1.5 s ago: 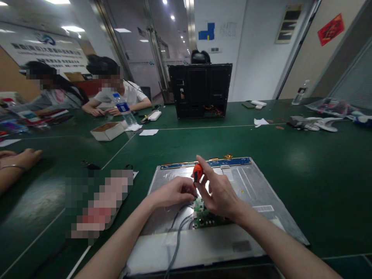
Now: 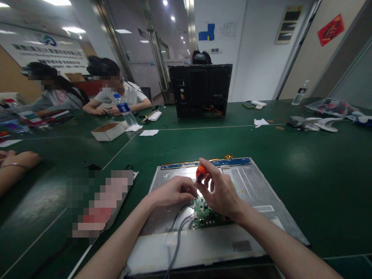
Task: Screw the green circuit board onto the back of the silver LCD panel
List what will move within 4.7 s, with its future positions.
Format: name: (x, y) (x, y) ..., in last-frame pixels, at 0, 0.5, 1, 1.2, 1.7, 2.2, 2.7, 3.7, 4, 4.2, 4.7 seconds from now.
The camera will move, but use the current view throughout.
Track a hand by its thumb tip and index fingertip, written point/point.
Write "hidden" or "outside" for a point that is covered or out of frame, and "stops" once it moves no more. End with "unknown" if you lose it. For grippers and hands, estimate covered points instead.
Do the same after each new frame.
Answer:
orange and black screwdriver: (200, 177) (202, 174) (201, 174) (202, 174) (204, 172) (205, 170) (205, 172) (202, 183) (204, 186) (202, 190) (198, 196)
left hand: (194, 199)/(194, 200) (186, 179)/(185, 181) (189, 183)/(185, 187) (186, 182)/(184, 186) (180, 203)/(183, 208) (194, 226)/(197, 232) (196, 227)/(196, 232) (193, 230)/(199, 233) (194, 229)/(201, 231) (194, 228)/(200, 231) (194, 228)/(202, 229)
right hand: (199, 183)/(200, 160) (199, 182)/(202, 159) (199, 182)/(201, 159) (199, 182)/(201, 158) (201, 179)/(204, 157) (203, 176)/(206, 155) (201, 179)/(204, 158) (199, 192)/(201, 166) (202, 195)/(202, 166) (202, 199)/(200, 170) (199, 205)/(194, 178)

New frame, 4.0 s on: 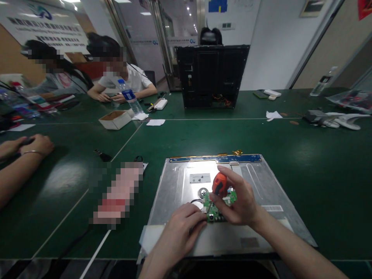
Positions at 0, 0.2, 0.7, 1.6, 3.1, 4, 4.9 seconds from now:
orange and black screwdriver: (218, 188) (216, 193) (213, 199) (210, 202) (211, 211) stops
right hand: (215, 195)/(218, 168) (215, 200)/(216, 172) (212, 206)/(209, 181) (209, 210)/(205, 189) (209, 215)/(206, 201) (209, 216)/(207, 202) (211, 214)/(211, 199)

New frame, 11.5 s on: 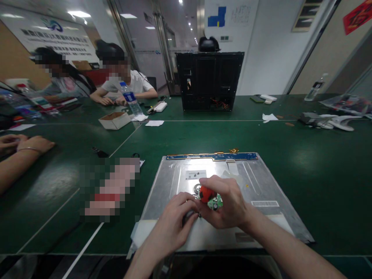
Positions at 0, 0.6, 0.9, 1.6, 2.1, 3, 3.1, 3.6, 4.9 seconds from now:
right hand: (201, 201)/(198, 185) (204, 200)/(198, 180) (199, 200)/(196, 180) (199, 200)/(196, 181) (204, 202)/(196, 182) (197, 207)/(201, 184) (195, 208)/(198, 185) (201, 200)/(197, 184) unknown

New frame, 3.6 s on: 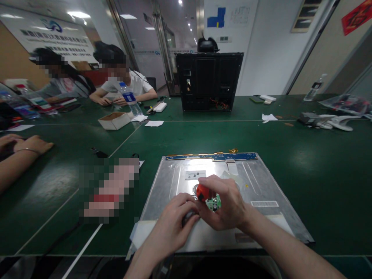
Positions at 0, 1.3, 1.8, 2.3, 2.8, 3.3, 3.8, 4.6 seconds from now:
orange and black screwdriver: (203, 194) hidden hidden (233, 202) (214, 183) (209, 189) (206, 193) (204, 200)

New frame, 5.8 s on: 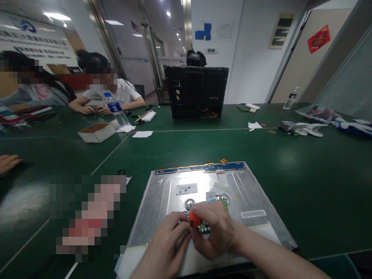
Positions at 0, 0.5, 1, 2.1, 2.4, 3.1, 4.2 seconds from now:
right hand: (196, 233)/(190, 213) (195, 230)/(189, 217) (197, 229)/(195, 207) (194, 231)/(196, 207) (199, 225)/(196, 202) (199, 224)/(197, 201) (195, 230)/(195, 207)

